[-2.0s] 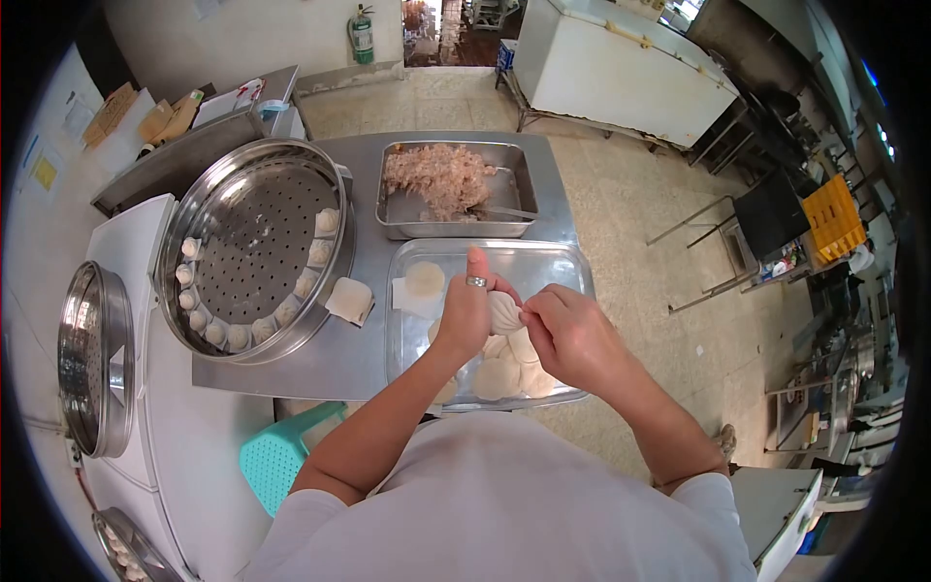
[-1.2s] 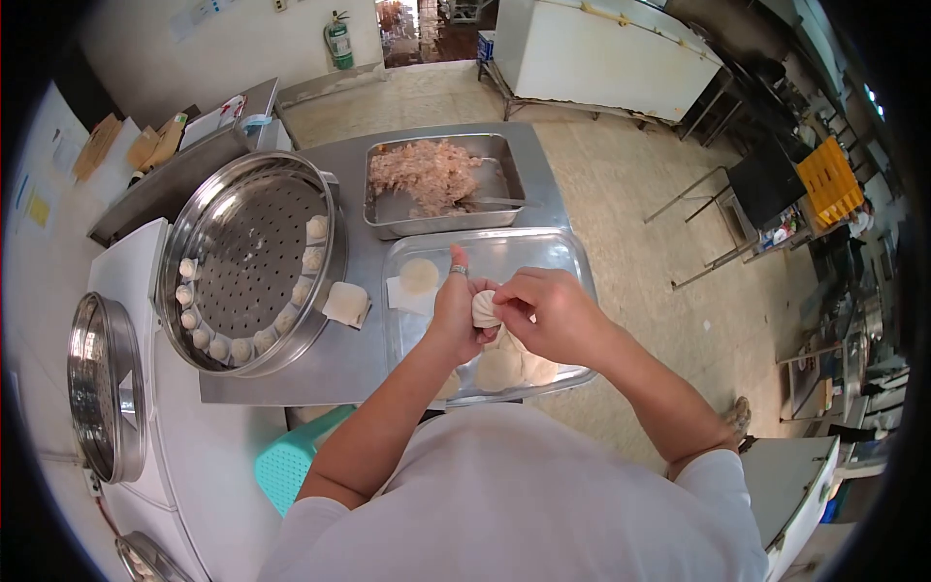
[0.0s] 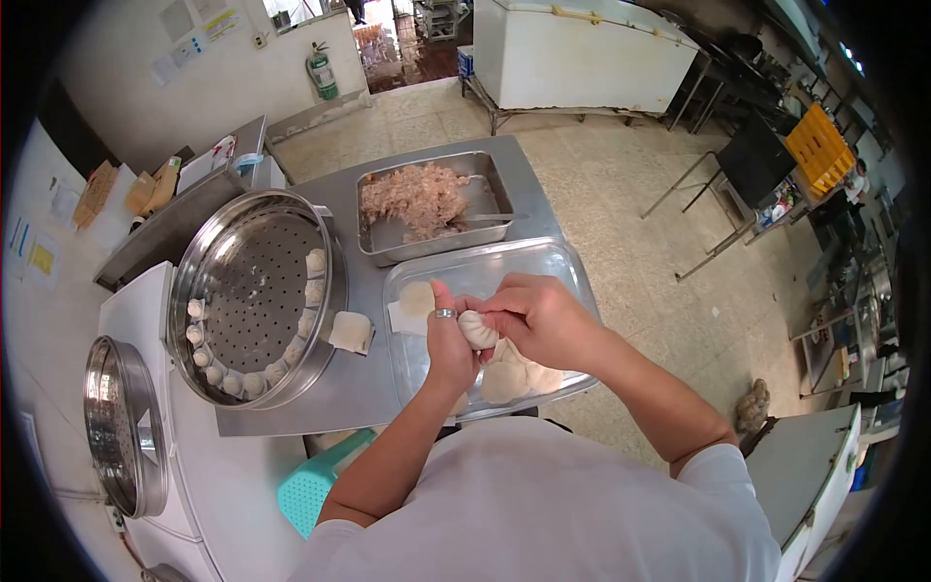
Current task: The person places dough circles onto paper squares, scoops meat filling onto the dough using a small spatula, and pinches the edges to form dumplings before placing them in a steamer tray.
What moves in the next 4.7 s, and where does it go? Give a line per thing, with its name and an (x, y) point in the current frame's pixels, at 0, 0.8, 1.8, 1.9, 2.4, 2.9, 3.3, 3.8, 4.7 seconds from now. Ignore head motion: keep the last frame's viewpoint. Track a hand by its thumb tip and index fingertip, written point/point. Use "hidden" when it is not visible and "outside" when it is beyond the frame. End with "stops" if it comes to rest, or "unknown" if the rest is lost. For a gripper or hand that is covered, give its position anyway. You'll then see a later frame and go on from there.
pleated dumpling: (477, 329) (480, 331) (487, 329) (485, 337) (536, 356) (527, 370) (418, 315) (338, 318) (382, 238)
left hand: (425, 282)/(486, 315) (432, 281)/(484, 313) (435, 281)/(501, 300) (431, 288)/(497, 309) (475, 305)/(548, 311) (468, 325)/(535, 327) (371, 322)/(445, 317) (329, 325)/(374, 328) (370, 364)/(383, 364)
right hand: (492, 320)/(489, 314) (488, 319)/(491, 313) (499, 351)/(488, 307) (501, 358)/(488, 315) (549, 368)/(543, 337) (542, 380)/(525, 356) (414, 333)/(407, 302) (332, 314)/(339, 302) (388, 236)/(387, 235)

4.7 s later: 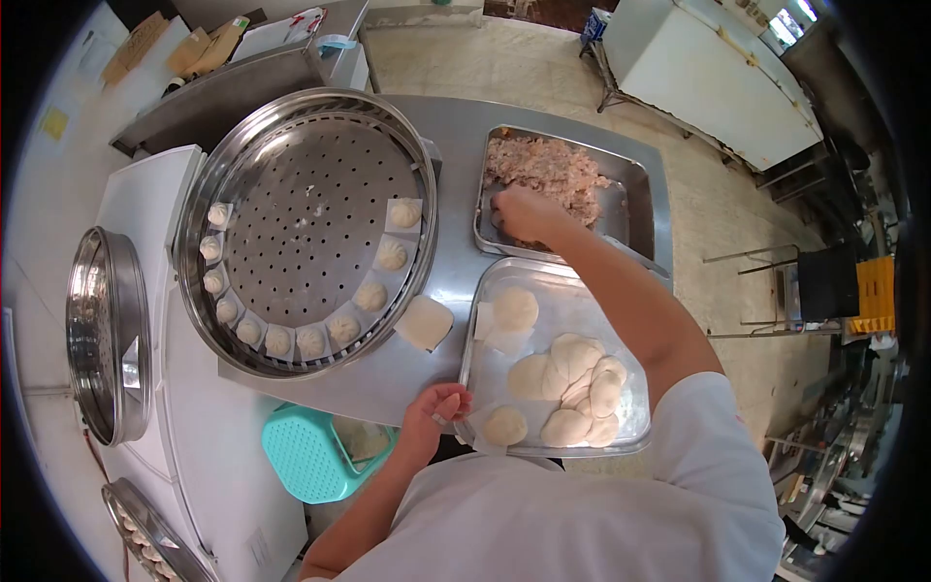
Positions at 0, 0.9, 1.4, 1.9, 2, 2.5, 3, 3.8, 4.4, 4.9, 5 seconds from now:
pleated dumpling: (499, 218) (520, 382) (537, 406) (623, 308) (633, 255) (590, 177) (626, 261) (515, 416) (517, 416) (502, 420) (502, 412)
white paper square: (489, 441) (489, 441) (489, 441) (477, 419) (483, 400) (492, 383) (479, 393) (470, 408) (459, 393) (481, 402) (485, 410)
left hand: (454, 394)/(463, 390) (476, 413)/(468, 397) (481, 402)/(479, 384) (477, 406)/(475, 392) (478, 406)/(476, 390) (477, 386)/(481, 373) (480, 390)/(483, 366) (473, 415)/(471, 390) (454, 391)/(458, 384) (475, 403)/(495, 396) (475, 404)/(498, 398)
right hand: (510, 222)/(505, 216) (520, 391)/(521, 364) (532, 414)/(535, 389) (610, 313)/(618, 289) (619, 257)/(629, 237) (584, 182)/(591, 167) (639, 256)/(615, 243) (516, 416)/(505, 402) (514, 417)/(508, 399) (499, 427)/(503, 404) (499, 428)/(503, 404)

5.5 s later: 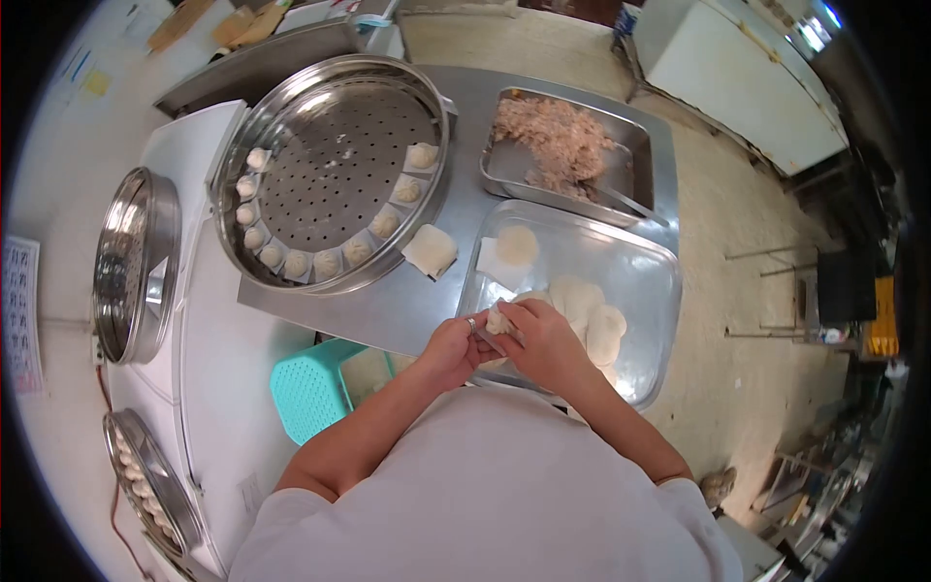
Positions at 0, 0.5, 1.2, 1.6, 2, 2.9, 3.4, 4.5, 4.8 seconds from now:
pleated dumpling: (499, 320) (390, 238) (298, 174) (289, 145) (274, 137) stops
white paper square: (486, 329) (385, 254) (299, 177) (289, 148) (275, 142) stops
left hand: (482, 313)/(507, 316) (358, 234)/(384, 234) (247, 228)/(247, 216) (257, 228)/(258, 219) (258, 229)/(258, 220) (256, 227)/(255, 219) (264, 227)/(265, 219) (523, 356)/(519, 338) (543, 368)/(544, 350)
right hand: (502, 340)/(500, 307) (377, 250)/(374, 221) (287, 179)/(283, 160) (279, 145)/(276, 137) (267, 136)/(261, 132) (264, 137)/(258, 129) (364, 96)/(373, 99) (568, 381)/(576, 369) (564, 387)/(566, 375)

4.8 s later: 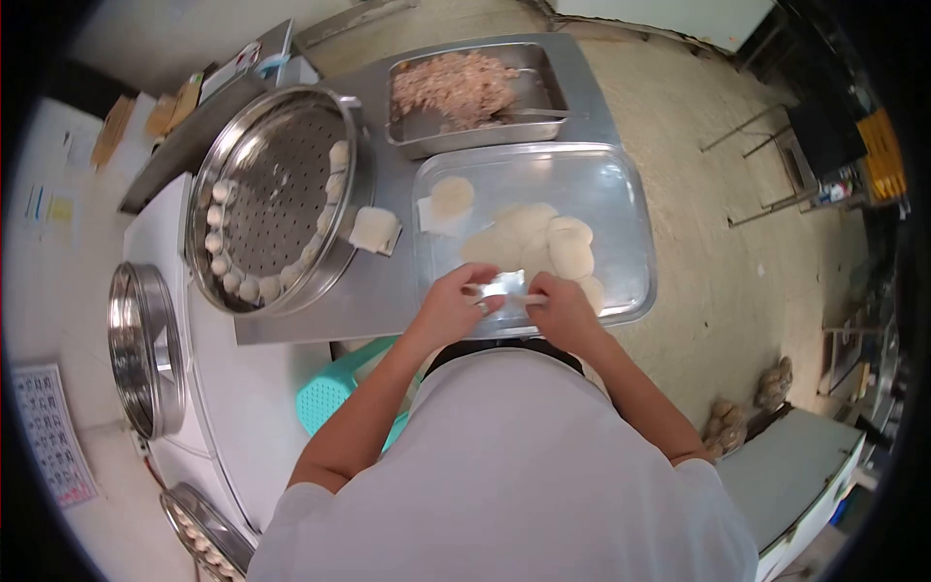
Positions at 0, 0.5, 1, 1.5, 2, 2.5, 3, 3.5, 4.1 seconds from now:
flat dough circle: (519, 298) (459, 303) (552, 328) (600, 314) (602, 283) (502, 271) (460, 281) (480, 269) (483, 236)
small metal spatula: (532, 113) (532, 113) (532, 113) (532, 113) (532, 113) (532, 113) (532, 113) (531, 111) (512, 111)
left hand: (498, 293)/(495, 276) (447, 299)/(453, 295) (539, 322)/(547, 321) (591, 317)/(590, 315) (587, 271)/(589, 275) (505, 278)/(505, 264) (460, 281)/(468, 271) (480, 260)/(488, 259) (475, 218)/(489, 221)
right hand: (533, 308)/(531, 296) (470, 297)/(475, 303) (551, 314)/(560, 323) (597, 291)/(605, 300) (600, 244)/(599, 260) (523, 261)/(515, 255) (472, 263)/(474, 261) (547, 110)/(541, 100) (534, 105)/(537, 110)

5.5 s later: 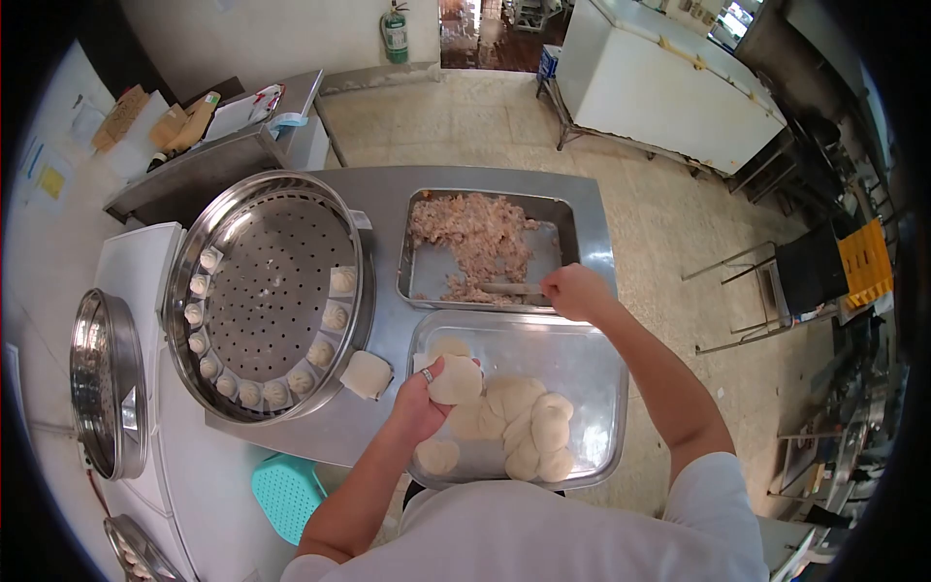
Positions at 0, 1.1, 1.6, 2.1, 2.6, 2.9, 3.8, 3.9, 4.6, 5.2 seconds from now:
flat dough circle: (455, 380) (456, 298) (470, 290) (464, 286) (484, 308) (467, 323) (455, 355) (452, 359) (428, 350) (460, 341)
small metal spatula: (514, 288) (484, 307) (496, 303) (527, 304) (528, 322) (507, 333) (491, 369) (500, 349) (551, 301) (479, 318)
left hand: (438, 359)/(463, 357) (424, 287)/(452, 274) (435, 277)/(458, 265) (429, 286)/(444, 270) (454, 286)/(483, 280) (438, 299)/(471, 294) (432, 315)/(470, 338) (430, 318)/(468, 340) (439, 339)/(438, 327) (434, 320)/(462, 320)
right hand: (555, 292)/(549, 294) (522, 346)/(506, 325) (535, 349)/(523, 328) (540, 340)/(530, 332) (565, 370)/(559, 351) (555, 372)/(541, 356) (552, 377)/(530, 372) (554, 374)/(533, 369) (595, 312)/(589, 309) (529, 357)/(510, 338)

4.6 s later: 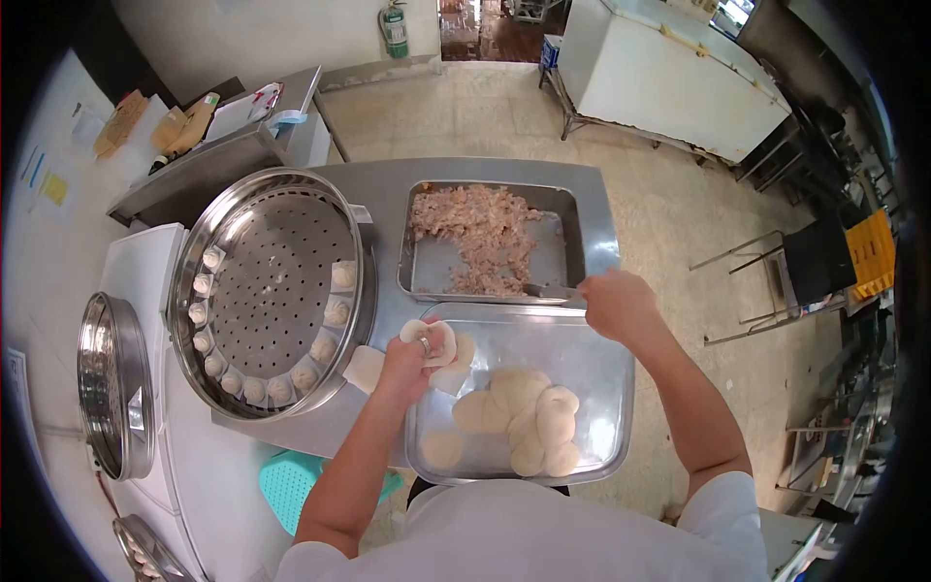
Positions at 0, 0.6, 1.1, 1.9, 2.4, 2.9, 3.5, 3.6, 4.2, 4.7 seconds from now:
flat dough circle: (429, 343) (462, 334) (415, 341) (422, 338) (416, 327) (396, 363) (400, 409) (407, 413) (517, 447) (566, 461)
small metal spatula: (554, 292) (481, 310) (487, 274) (462, 283) (464, 330) (520, 305) (500, 294) (498, 292) (519, 305) (519, 305)
left hand: (440, 333)/(439, 320) (435, 313)/(464, 312) (416, 331)/(418, 323) (407, 326)/(427, 325) (386, 312)/(414, 307) (395, 354)/(404, 343) (396, 411)/(407, 394) (405, 414)/(416, 398) (525, 447)/(528, 432) (573, 461)/(572, 445)
right hand: (599, 303)/(593, 300) (531, 350)/(512, 330) (541, 296)/(522, 280) (507, 280)/(489, 276) (524, 355)/(492, 332) (557, 315)/(553, 312) (514, 329)/(506, 320) (514, 327)/(508, 311) (546, 454)/(541, 463) (593, 464)/(588, 463)

